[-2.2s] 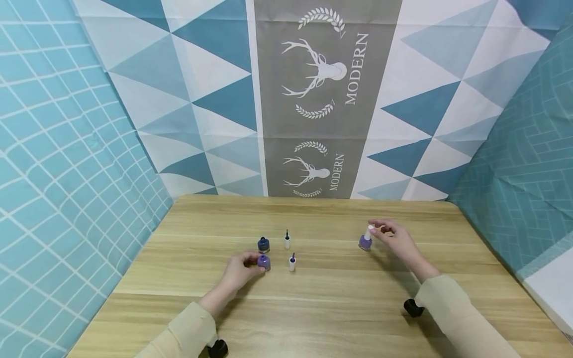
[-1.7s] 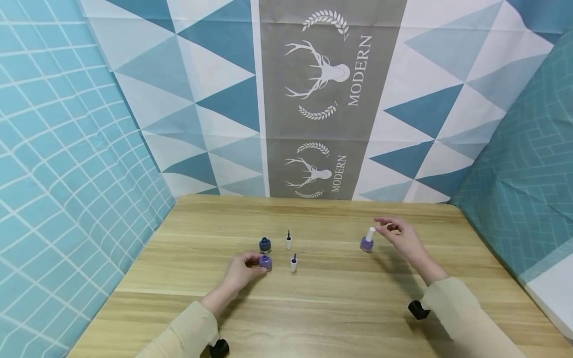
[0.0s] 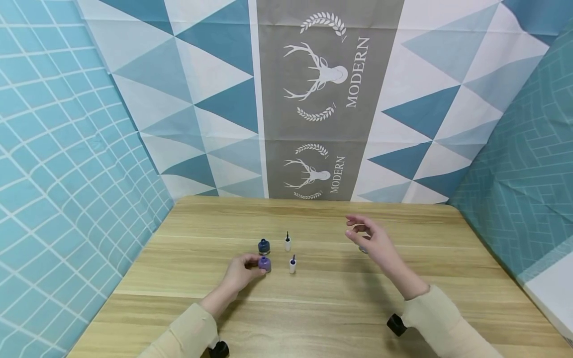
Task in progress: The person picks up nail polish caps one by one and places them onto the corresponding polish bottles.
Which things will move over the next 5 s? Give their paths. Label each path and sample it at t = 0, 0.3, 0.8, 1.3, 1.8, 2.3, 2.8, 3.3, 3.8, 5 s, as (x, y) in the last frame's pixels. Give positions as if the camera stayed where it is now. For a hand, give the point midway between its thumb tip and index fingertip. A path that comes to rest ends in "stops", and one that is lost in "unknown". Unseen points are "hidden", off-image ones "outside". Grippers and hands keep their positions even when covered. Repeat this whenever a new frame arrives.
white cap with purple brush: (293, 266) (293, 266) (293, 266) (293, 266) (293, 266) (293, 266) (293, 265) (292, 265) (293, 265) (322, 257)
right hand: (342, 226) (330, 233) (316, 244) (305, 250) (296, 260) (290, 267) (286, 269) (285, 270) (286, 271) (315, 263)

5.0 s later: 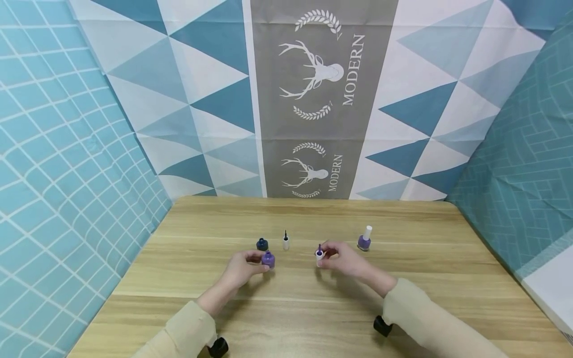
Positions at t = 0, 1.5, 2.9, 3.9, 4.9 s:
purple nail polish bottle: (269, 261) (283, 254) (311, 248) (313, 248) (314, 253)
white cap with purple brush: (320, 256) (342, 233) (345, 222) (345, 224) (349, 232)
left hand: (263, 265) (278, 258) (308, 252) (310, 251) (311, 256)
right hand: (313, 262) (335, 240) (340, 228) (344, 229) (342, 234)

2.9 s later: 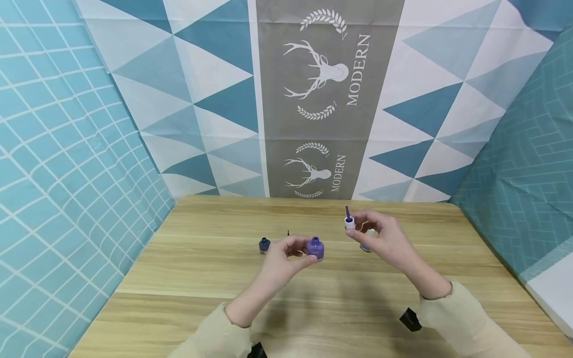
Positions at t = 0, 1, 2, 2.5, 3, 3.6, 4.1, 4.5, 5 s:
purple nail polish bottle: (315, 249) (317, 248) (318, 253) (320, 254) (321, 255) stops
white cap with purple brush: (349, 223) (349, 225) (353, 233) (353, 233) (352, 235) (351, 236) (350, 238) (349, 239) (346, 241)
right hand: (344, 229) (348, 230) (346, 235) (345, 236) (345, 238) (344, 240) (343, 242) (341, 244) (339, 246)

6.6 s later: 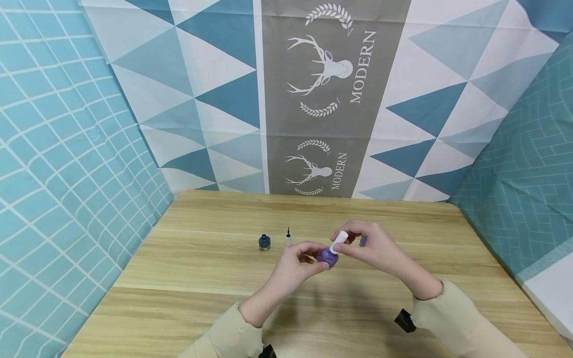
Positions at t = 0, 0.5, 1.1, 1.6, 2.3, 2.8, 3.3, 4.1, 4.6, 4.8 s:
right hand: (330, 247) (328, 245) (334, 246) (327, 234) (330, 236) (332, 239) (334, 240) (329, 233) stops

